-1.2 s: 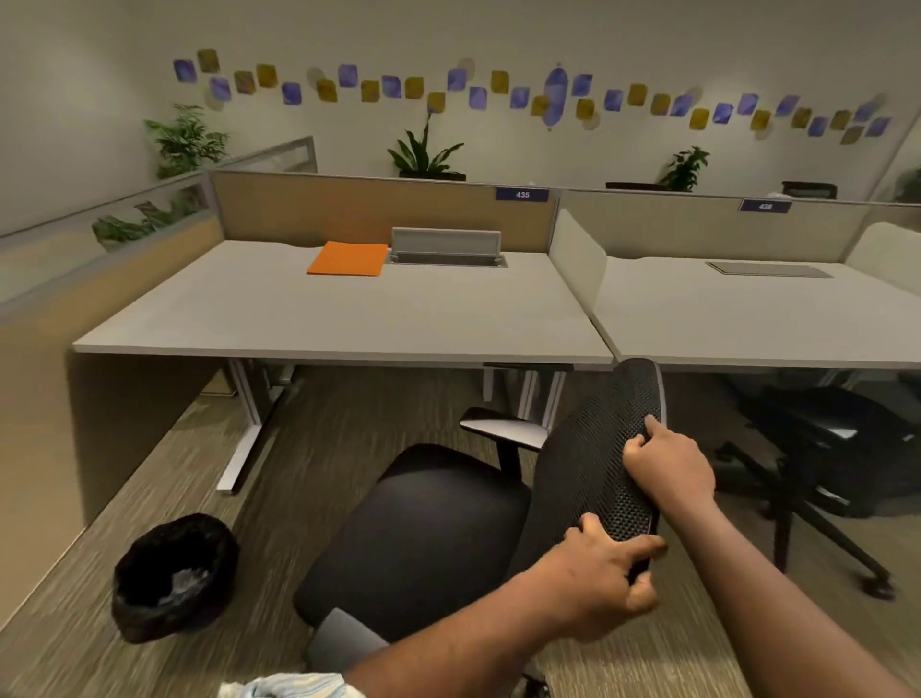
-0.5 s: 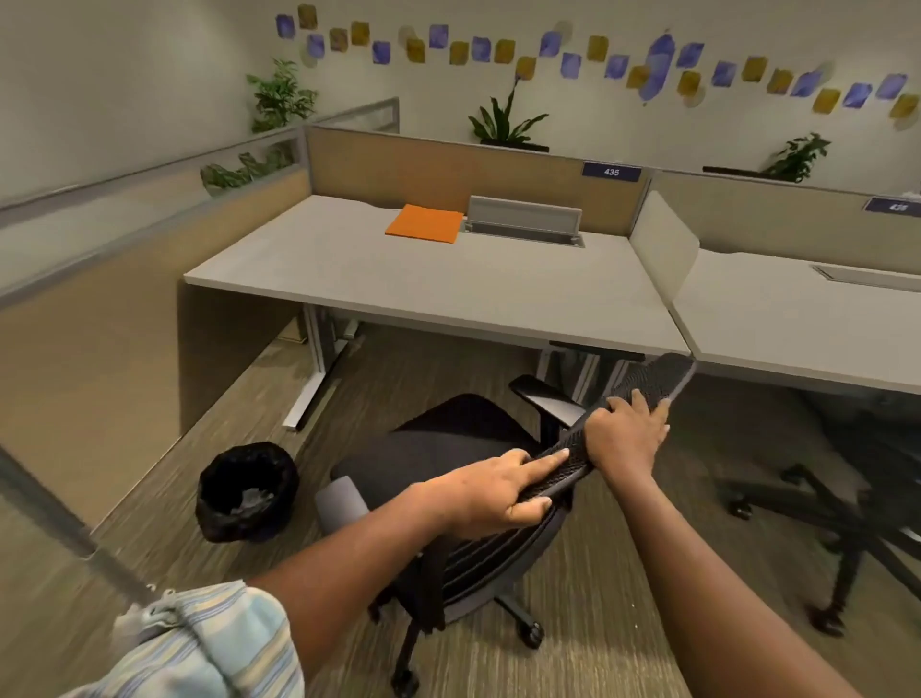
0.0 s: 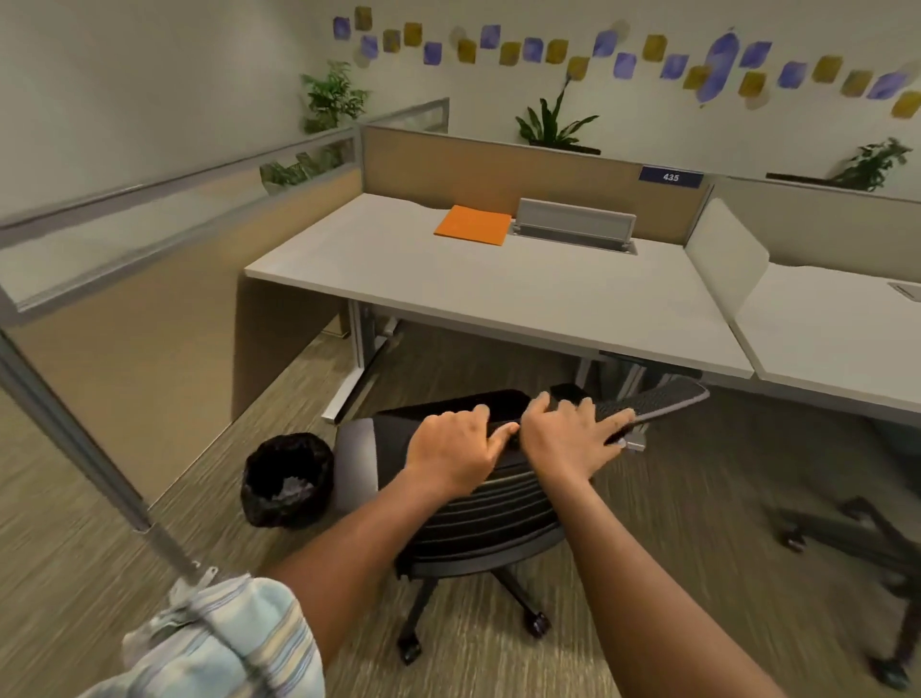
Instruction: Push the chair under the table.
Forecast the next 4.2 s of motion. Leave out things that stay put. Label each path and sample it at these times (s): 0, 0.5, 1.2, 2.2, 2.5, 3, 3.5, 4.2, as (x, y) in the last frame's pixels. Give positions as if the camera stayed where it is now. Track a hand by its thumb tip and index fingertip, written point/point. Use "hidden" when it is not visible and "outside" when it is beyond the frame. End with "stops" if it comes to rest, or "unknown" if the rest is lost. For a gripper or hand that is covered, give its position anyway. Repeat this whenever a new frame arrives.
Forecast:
black mesh-back office chair: (475, 511) (421, 444) (387, 382) (434, 330) (436, 324) (424, 316) (431, 302) (436, 299)
left hand: (511, 422)/(486, 425) (406, 366)/(416, 370) (371, 331)/(386, 316) (393, 281)/(398, 270) (402, 276)/(402, 269) (406, 272)/(403, 266) (410, 263)/(406, 259) (409, 247)/(403, 252)
right hand: (545, 398)/(563, 411) (529, 381)/(538, 377) (462, 339)/(491, 339) (461, 286)/(485, 299) (466, 280)/(487, 291) (470, 276)/(490, 284) (473, 267)/(493, 273) (474, 261)/(496, 266)

